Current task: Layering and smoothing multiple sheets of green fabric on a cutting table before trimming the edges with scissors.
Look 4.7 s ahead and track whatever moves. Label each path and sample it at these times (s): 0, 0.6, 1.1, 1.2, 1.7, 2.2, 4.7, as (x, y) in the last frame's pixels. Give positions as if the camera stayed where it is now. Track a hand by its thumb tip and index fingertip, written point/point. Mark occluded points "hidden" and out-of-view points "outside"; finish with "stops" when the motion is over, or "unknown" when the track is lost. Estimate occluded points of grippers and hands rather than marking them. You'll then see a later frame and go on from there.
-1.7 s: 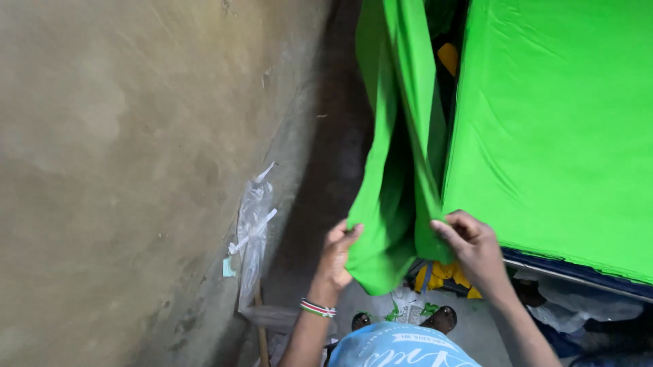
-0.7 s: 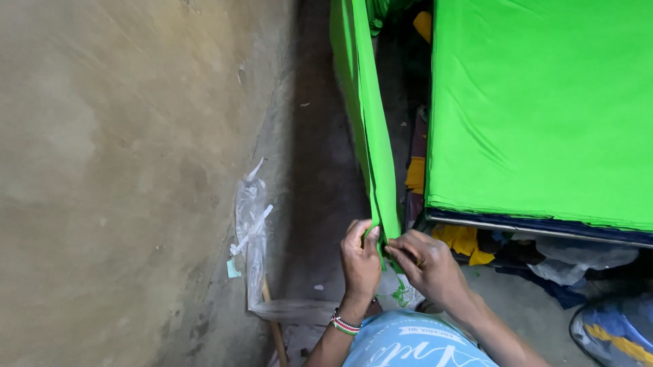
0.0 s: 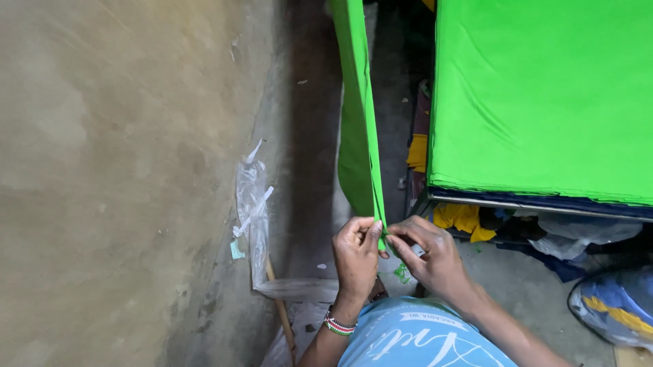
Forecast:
green fabric sheet: (359, 117) (364, 144) (369, 159) (370, 160) (378, 132) (379, 126) (516, 69)
left hand: (378, 223)/(380, 223) (369, 229)/(375, 226) (364, 233)/(370, 227) (366, 234)/(371, 228) (366, 242)/(373, 235) (362, 241)/(367, 237) (233, 153)/(231, 156)
right hand: (388, 238)/(386, 234) (381, 239)/(377, 234) (376, 243)/(377, 242) (377, 244)/(377, 243) (378, 253)/(377, 250) (373, 257)/(379, 260) unknown

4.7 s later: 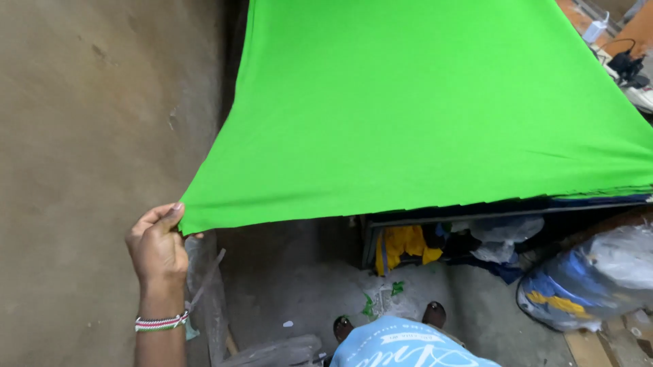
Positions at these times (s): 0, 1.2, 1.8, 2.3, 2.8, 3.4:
green fabric sheet: (408, 107) (464, 111) (459, 134) (461, 145) (461, 147) (473, 154)
left hand: (180, 208)/(179, 211) (338, 175)/(338, 176) (346, 191)/(345, 193) (345, 199)/(341, 200) (345, 205)/(342, 204) (350, 204)/(347, 206)

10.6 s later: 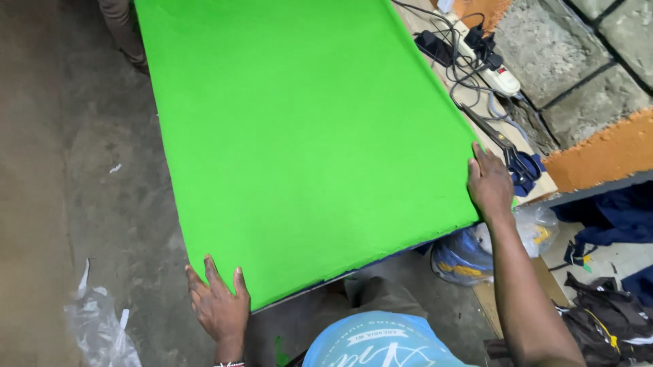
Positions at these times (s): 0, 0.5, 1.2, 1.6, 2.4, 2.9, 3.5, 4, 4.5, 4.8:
left hand: (237, 266)/(204, 254) (356, 180)/(335, 162) (506, 152)/(494, 126) (510, 149)/(489, 126) (486, 157)/(475, 148) unknown
right hand: (473, 157)/(477, 139) (475, 160)/(479, 140) (418, 83)/(418, 63) (397, 35)/(400, 17) (370, 23)/outside outside (361, 6)/outside (408, 72)/(412, 52) (497, 190)/(478, 158) (515, 198)/(498, 182)

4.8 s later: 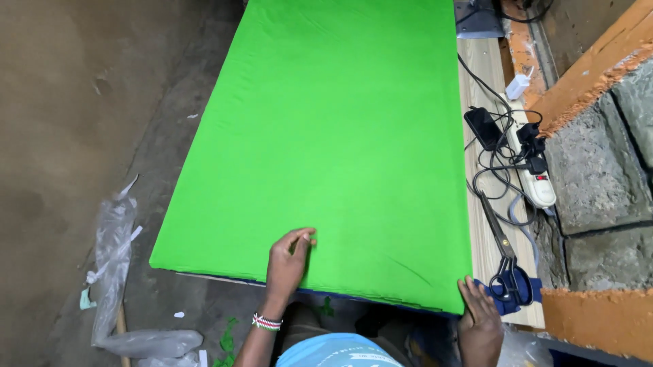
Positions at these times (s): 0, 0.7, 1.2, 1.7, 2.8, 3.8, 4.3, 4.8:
left hand: (306, 237)/(315, 233) (183, 264)/(191, 252) (165, 246)/(154, 239) (156, 252)/(162, 247) (154, 253)/(157, 248) (154, 249)/(167, 239) (147, 260)/(158, 244) (156, 271)/(161, 261)
right hand: (472, 309)/(460, 284) (318, 294)/(323, 279) (302, 279)/(306, 264) (340, 248)/(344, 234) (434, 276)/(434, 262) (262, 322)/(273, 310) unknown

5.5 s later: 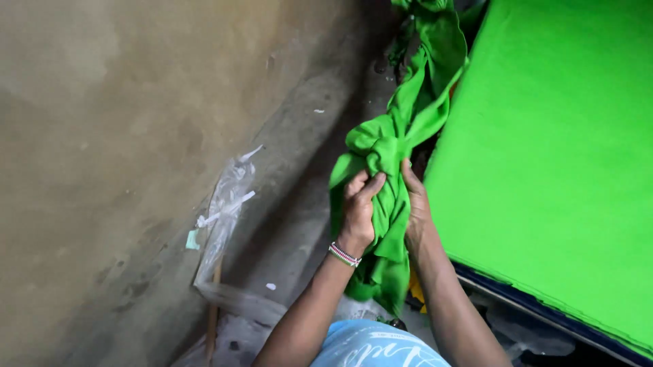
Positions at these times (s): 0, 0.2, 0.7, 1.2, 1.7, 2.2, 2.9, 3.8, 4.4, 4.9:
green fabric sheet: (393, 153) (362, 178) (296, 198) (322, 191) (366, 179) (374, 189) (345, 208) (334, 208) (326, 212) (337, 206)
left hand: (377, 175)/(375, 167) (279, 214)/(276, 207) (139, 204)/(127, 191) (193, 182)/(192, 175) (346, 227)/(338, 230) (332, 240)/(353, 240) (278, 257)/(276, 249) (264, 257)/(265, 249) (249, 269)/(256, 265) (253, 276)/(257, 275)
right hand: (401, 165)/(386, 162) (401, 217)/(391, 213) (363, 311)/(359, 303) (384, 338)/(385, 318) (318, 306)/(332, 313) (361, 288)/(360, 297) (390, 288)/(386, 283) (376, 291)/(370, 289) (362, 312)/(352, 304) (367, 305)/(359, 297)

